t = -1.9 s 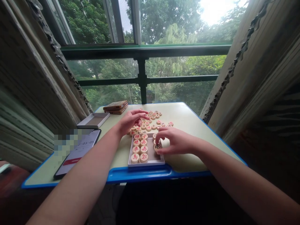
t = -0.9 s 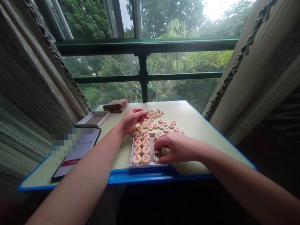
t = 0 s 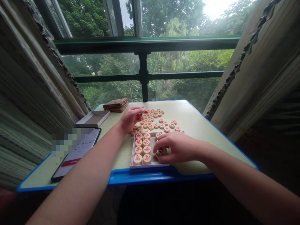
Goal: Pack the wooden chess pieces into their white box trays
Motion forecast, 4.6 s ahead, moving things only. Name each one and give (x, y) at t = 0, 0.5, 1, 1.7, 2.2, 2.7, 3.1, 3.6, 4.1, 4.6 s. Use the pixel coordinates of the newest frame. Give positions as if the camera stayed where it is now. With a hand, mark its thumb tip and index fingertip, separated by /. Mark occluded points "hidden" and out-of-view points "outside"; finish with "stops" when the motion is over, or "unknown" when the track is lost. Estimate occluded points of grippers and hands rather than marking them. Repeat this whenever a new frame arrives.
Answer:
round wooden chess piece with black 炮 character: (159, 153) (162, 151) (161, 149) (159, 144) stops
left hand: (147, 110)/(146, 112) (145, 111)/(144, 112) (145, 111)/(144, 112) (132, 111)/(135, 112) (131, 111)/(133, 112) (134, 119)/(136, 115) (134, 119)/(136, 115) (136, 118)/(137, 114) (133, 117)/(136, 113) (132, 122)/(135, 110)
right hand: (162, 156)/(157, 156) (163, 154)/(160, 155) (162, 154)/(159, 153) (163, 142)/(159, 141) (161, 146)/(159, 143) (167, 124)/(165, 124) (161, 123)/(159, 124) (144, 115)/(141, 116) (147, 119)/(145, 118) (147, 117)/(145, 116)

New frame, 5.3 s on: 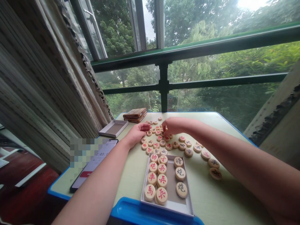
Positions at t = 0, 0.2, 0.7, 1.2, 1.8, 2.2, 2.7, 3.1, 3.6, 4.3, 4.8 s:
left hand: (147, 135)/(152, 126) (146, 136)/(152, 126) (152, 133)/(154, 126) (157, 136)/(157, 135) (152, 133)/(156, 130) (157, 134)/(156, 135) (160, 136)/(160, 134) (157, 132)/(159, 130) (160, 137)/(163, 135) stops
right hand: (166, 134)/(165, 133) (168, 132)/(166, 132) (165, 134)/(163, 132) (162, 136)/(164, 133) (172, 124)/(171, 122) (177, 133)/(172, 130) (173, 135)/(170, 132) (178, 140)/(174, 136) (176, 142)/(172, 140) (175, 139)/(171, 135) (170, 139)/(169, 135)

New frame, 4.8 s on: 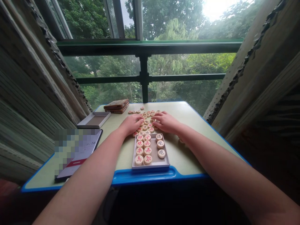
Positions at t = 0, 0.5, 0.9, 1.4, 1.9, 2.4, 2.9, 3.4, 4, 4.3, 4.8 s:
left hand: (144, 120)/(145, 120) (142, 121)/(145, 120) (135, 118)/(136, 117) (135, 118)/(139, 117) (139, 129)/(145, 115) (133, 122)/(140, 114) (135, 120)/(137, 119) (136, 121)/(138, 118) (135, 121)/(136, 119) (139, 125)/(135, 121) (135, 121)/(135, 117)
right hand: (152, 122)/(151, 120) (168, 118)/(167, 116) (170, 119)/(165, 118) (162, 122)/(158, 122) (160, 128)/(156, 126) (157, 127)/(155, 124) (152, 128)/(147, 131) (149, 127)/(145, 127) (152, 125)/(147, 126) stops

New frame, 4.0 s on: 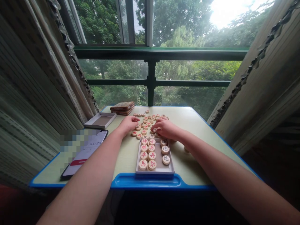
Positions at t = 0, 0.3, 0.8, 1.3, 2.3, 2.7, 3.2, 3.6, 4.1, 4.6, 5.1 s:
round wooden chess piece with black 車 character: hidden hidden hidden (163, 122) (163, 143) (169, 155) (167, 160) (166, 160) stops
left hand: (139, 124)/(141, 122) (143, 128)/(139, 124) (140, 124)/(140, 120) (141, 127)/(140, 126) (149, 119)/(149, 114) (156, 127)/(156, 117) (152, 123)/(153, 118) (148, 123)/(151, 120) (149, 120)/(148, 120) (149, 123)/(148, 122) (145, 124)/(143, 128)
right hand: (156, 130)/(151, 130) (155, 130)/(152, 130) (156, 129)/(152, 129) (161, 122)/(157, 122) (158, 148)/(158, 142) (171, 161)/(170, 156) (169, 165)/(170, 161) (168, 163)/(169, 158) (167, 163)/(169, 157) (167, 163)/(164, 158) (167, 162)/(167, 159)

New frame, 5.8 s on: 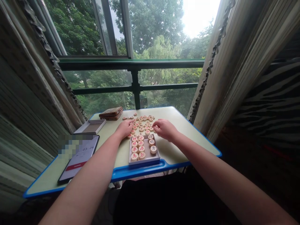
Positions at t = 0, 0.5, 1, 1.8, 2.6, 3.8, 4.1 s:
round wooden chess piece with black 車 character: hidden hidden (139, 120) (147, 127) (155, 154) stops
left hand: (133, 124)/(136, 121) (133, 124)/(133, 125) (141, 120)/(139, 119) (146, 126)/(146, 124) (136, 136)/(136, 134) (136, 137)/(135, 137) (134, 136)/(134, 137)
right hand: (155, 126)/(153, 128) (157, 126)/(154, 128) (151, 129)/(150, 125) (147, 130)/(147, 125) (155, 158)/(154, 151) stops

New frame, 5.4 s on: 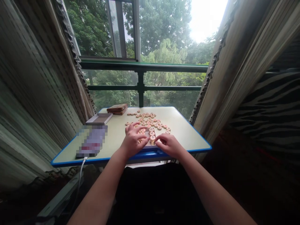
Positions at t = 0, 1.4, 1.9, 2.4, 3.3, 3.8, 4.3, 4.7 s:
left hand: (148, 139)/(147, 141) (153, 146)/(152, 146) (153, 147)/(152, 146) (136, 127)/(138, 129) (132, 123)/(134, 121) (137, 122)/(135, 123) (133, 121)/(135, 121) (138, 121)/(136, 121)
right hand: (156, 143)/(155, 143) (156, 145)/(155, 146) (157, 145)/(155, 146) (157, 144)/(156, 145) (157, 140)/(156, 142) (157, 138)/(156, 141) (152, 123)/(150, 126) (151, 117)/(150, 119)

